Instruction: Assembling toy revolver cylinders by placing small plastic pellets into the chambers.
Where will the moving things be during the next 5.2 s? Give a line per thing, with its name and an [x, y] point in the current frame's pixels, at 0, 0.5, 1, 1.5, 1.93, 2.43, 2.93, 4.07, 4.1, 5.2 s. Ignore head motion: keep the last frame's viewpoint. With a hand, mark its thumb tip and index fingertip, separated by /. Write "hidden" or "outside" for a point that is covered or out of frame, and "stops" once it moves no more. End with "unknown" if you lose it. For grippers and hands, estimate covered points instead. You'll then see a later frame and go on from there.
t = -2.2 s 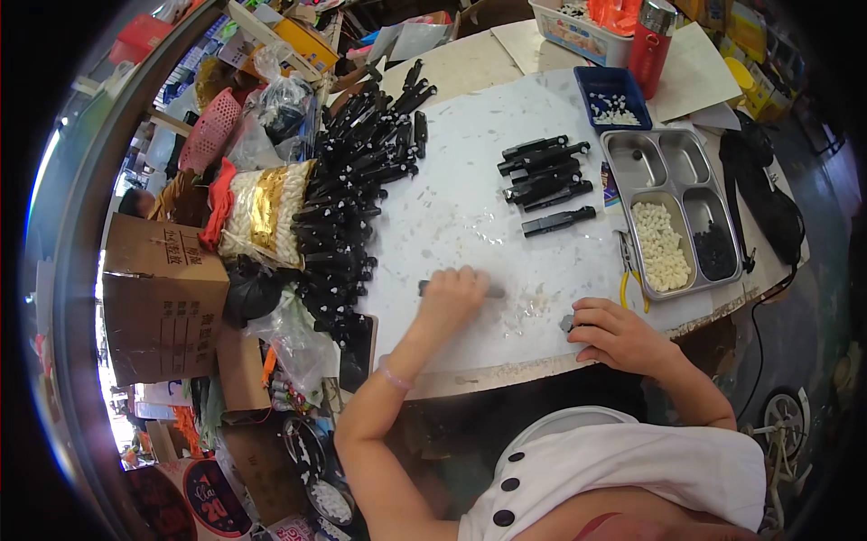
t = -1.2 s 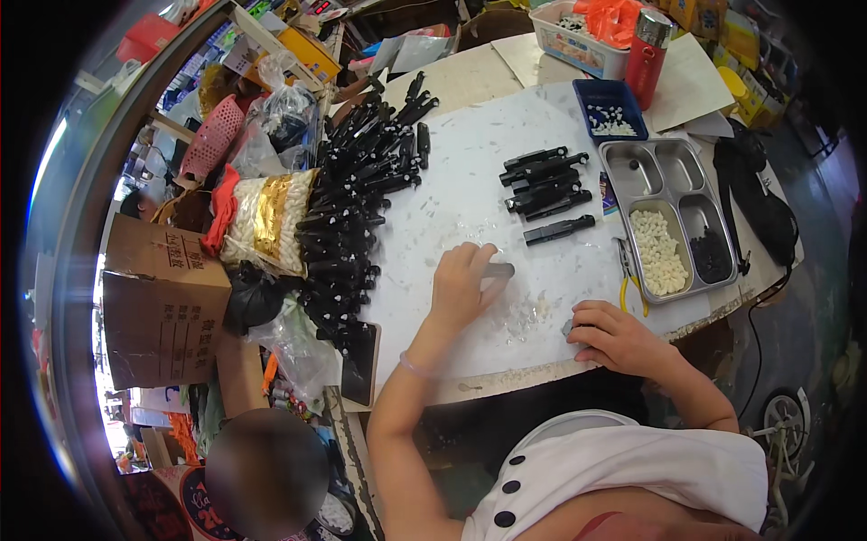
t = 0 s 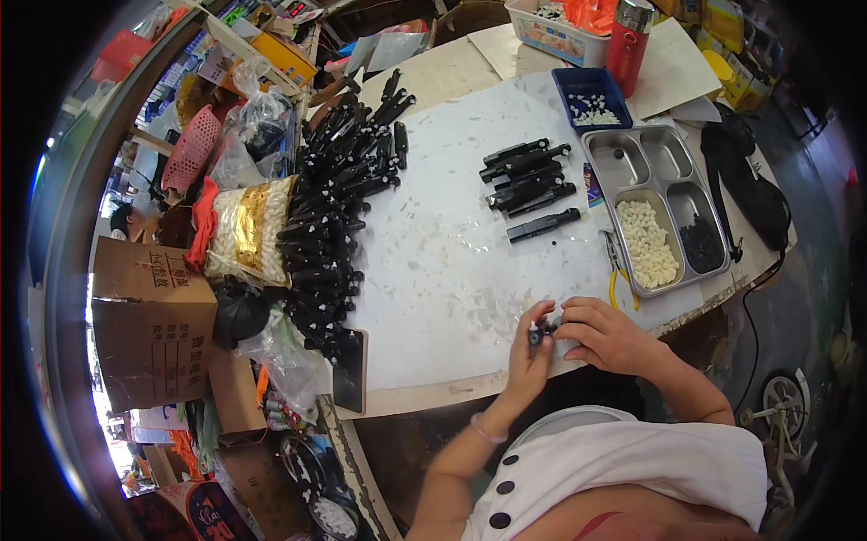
bundle of black toy gun barrels: [553, 329] [570, 340] [570, 334] [564, 336] [568, 333] [573, 332] [574, 331] [573, 328] [574, 327] [573, 336]
small black pellet: hidden hidden [552, 244] [552, 254] [551, 260] [552, 267] hidden hidden hidden hidden
left hand: [556, 338]/[550, 306] [585, 337]/[549, 302] [586, 330]/[566, 300] [577, 332]/[563, 309] stops
right hand: [566, 360]/[560, 335] [564, 372]/[560, 325] [575, 291]/[574, 265] [555, 264]/[557, 261] [557, 259]/[561, 255] [560, 267]/[562, 260] [572, 286]/[577, 278] [607, 322]/[590, 320] [620, 304]/[606, 298] [592, 319]/[589, 308]

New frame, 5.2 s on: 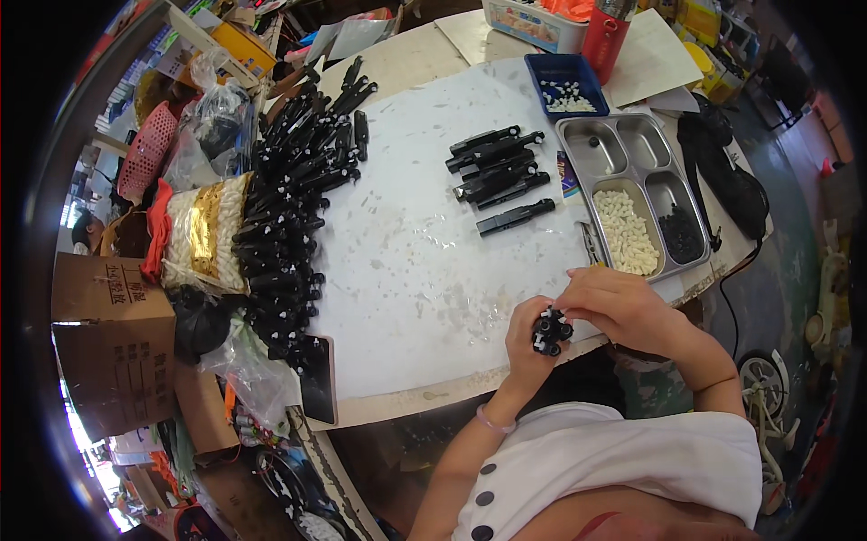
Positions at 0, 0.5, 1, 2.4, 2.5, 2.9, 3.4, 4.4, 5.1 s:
right hand: [573, 316]/[570, 305] [571, 318]/[567, 307] [583, 324]/[580, 310] [606, 276]/[601, 268] [601, 274]/[599, 262] [535, 288]/[531, 276] [514, 278]/[507, 265] [595, 344]/[590, 335] [621, 233]/[625, 225]

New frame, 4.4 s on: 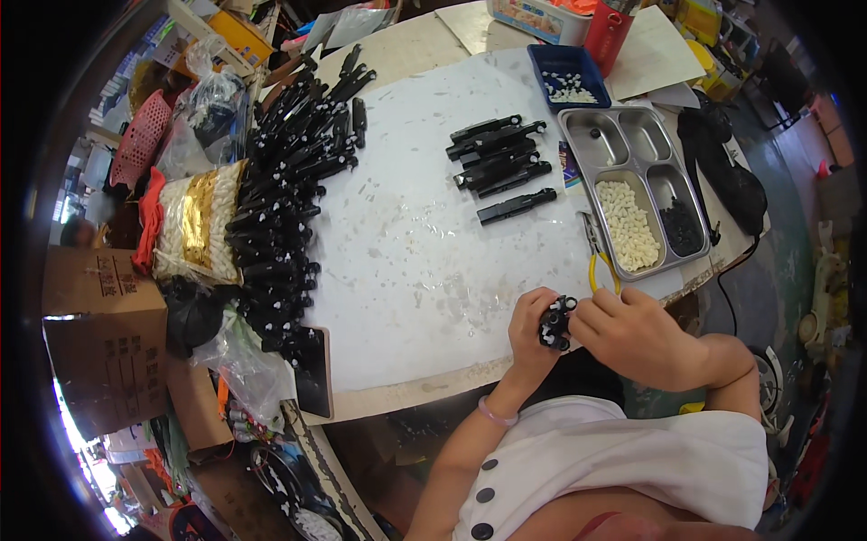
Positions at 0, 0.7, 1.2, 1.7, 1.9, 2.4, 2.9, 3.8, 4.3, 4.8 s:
right hand: [599, 334]/[594, 325] [622, 224]/[626, 216] [615, 287]/[612, 274] [566, 326]/[568, 315] [562, 323]/[569, 314] [575, 328]/[569, 310] [573, 340]/[572, 324] [636, 221]/[637, 211] [626, 215]/[634, 213] [607, 324]/[605, 313]

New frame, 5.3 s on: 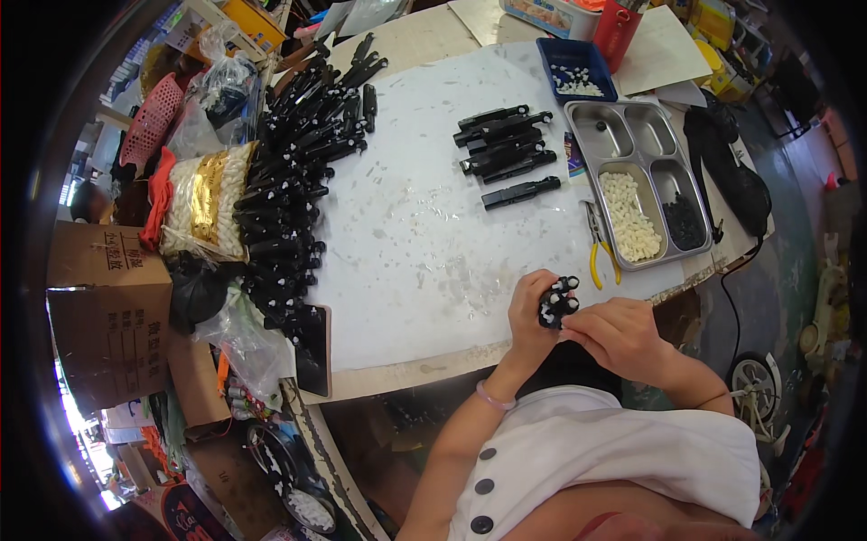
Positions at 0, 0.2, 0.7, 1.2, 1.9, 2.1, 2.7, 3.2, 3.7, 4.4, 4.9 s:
bundle of black toy gun barrels: [558, 302] [559, 301] [557, 300] [561, 295] [532, 177] [521, 179] stops
bundle of black toy gun barrels: hidden hidden hidden hidden hidden hidden hidden [390, 103] [372, 71] [419, 126] [503, 277]
left hand: [569, 297]/[553, 278] [574, 301]/[554, 276] [566, 293]/[552, 277] [565, 294]/[554, 275] [558, 207]/[545, 141] [489, 147]/[470, 100] [399, 113]/[396, 109] [389, 113]/[398, 100] [377, 77]/[363, 65] [439, 131]/[430, 106] [524, 291]/[485, 252]
right hand: [567, 334]/[574, 325] [563, 332]/[570, 322] [582, 331]/[580, 322] [586, 330]/[592, 330] [539, 309]/[552, 306] [514, 324]/[525, 321] [504, 326]/[517, 328] [504, 328]/[521, 332] [503, 334]/[518, 338] [509, 312]/[514, 312] [497, 300]/[506, 220]

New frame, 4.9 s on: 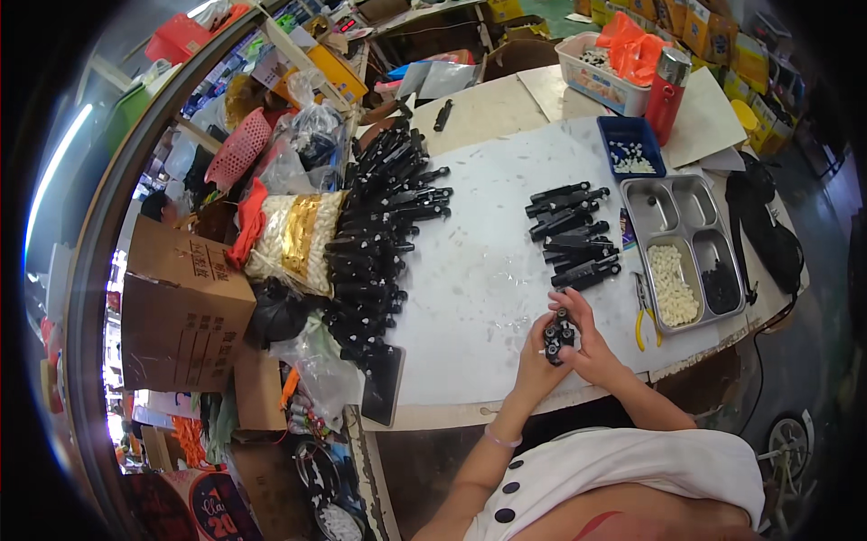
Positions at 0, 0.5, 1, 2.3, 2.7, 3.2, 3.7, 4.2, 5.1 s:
bundle of black toy gun barrels: [559, 337] [567, 342] [549, 347] [594, 363] [595, 361] [593, 362] [603, 361] [605, 361] [593, 363]
left hand: [576, 351]/[546, 315] [577, 352]/[557, 317] [566, 349]/[539, 321] [605, 363]/[598, 335] [605, 362]/[599, 335] [603, 363]/[596, 336] [615, 366]/[602, 332] [616, 366]/[604, 332] [608, 364]/[595, 337]
right hand: [553, 356]/[566, 288] [551, 372]/[569, 306] [559, 375]/[573, 313] [708, 266]/[711, 261] [708, 262]/[710, 259] [709, 261]/[713, 258] [627, 341]/[630, 332] [641, 347]/[632, 337] [721, 255]/[721, 245]

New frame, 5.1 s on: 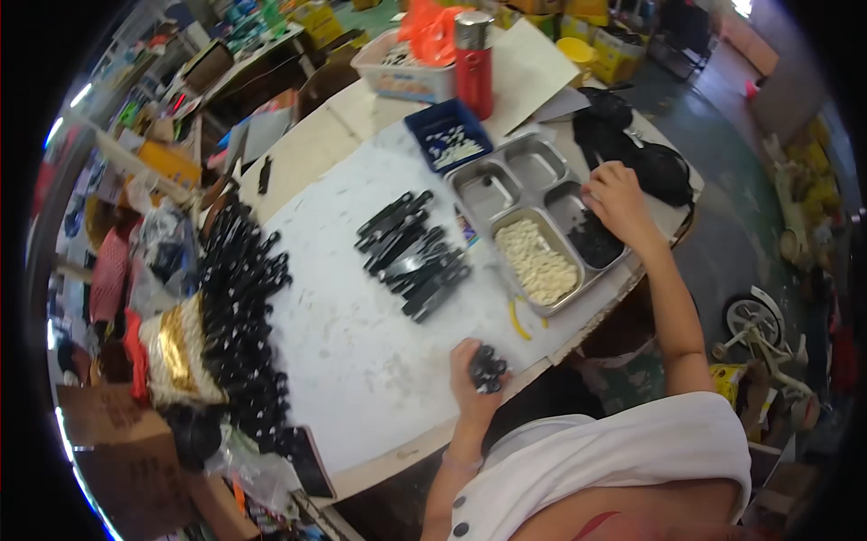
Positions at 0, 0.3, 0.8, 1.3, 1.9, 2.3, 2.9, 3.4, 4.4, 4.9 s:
bundle of black toy gun barrels: [486, 369] [488, 368] [498, 364] [498, 361] [500, 359] [490, 367] [497, 364] [501, 359] [500, 358] [493, 365]
right hand: [589, 205]/[585, 195] [580, 218]/[583, 211] [515, 336]/[514, 324] [523, 356]/[512, 349] [537, 353]/[520, 355] [563, 275]/[556, 266] [588, 220]/[590, 211] [530, 300]/[532, 292] [516, 346]/[497, 357] [596, 206]/[598, 200]

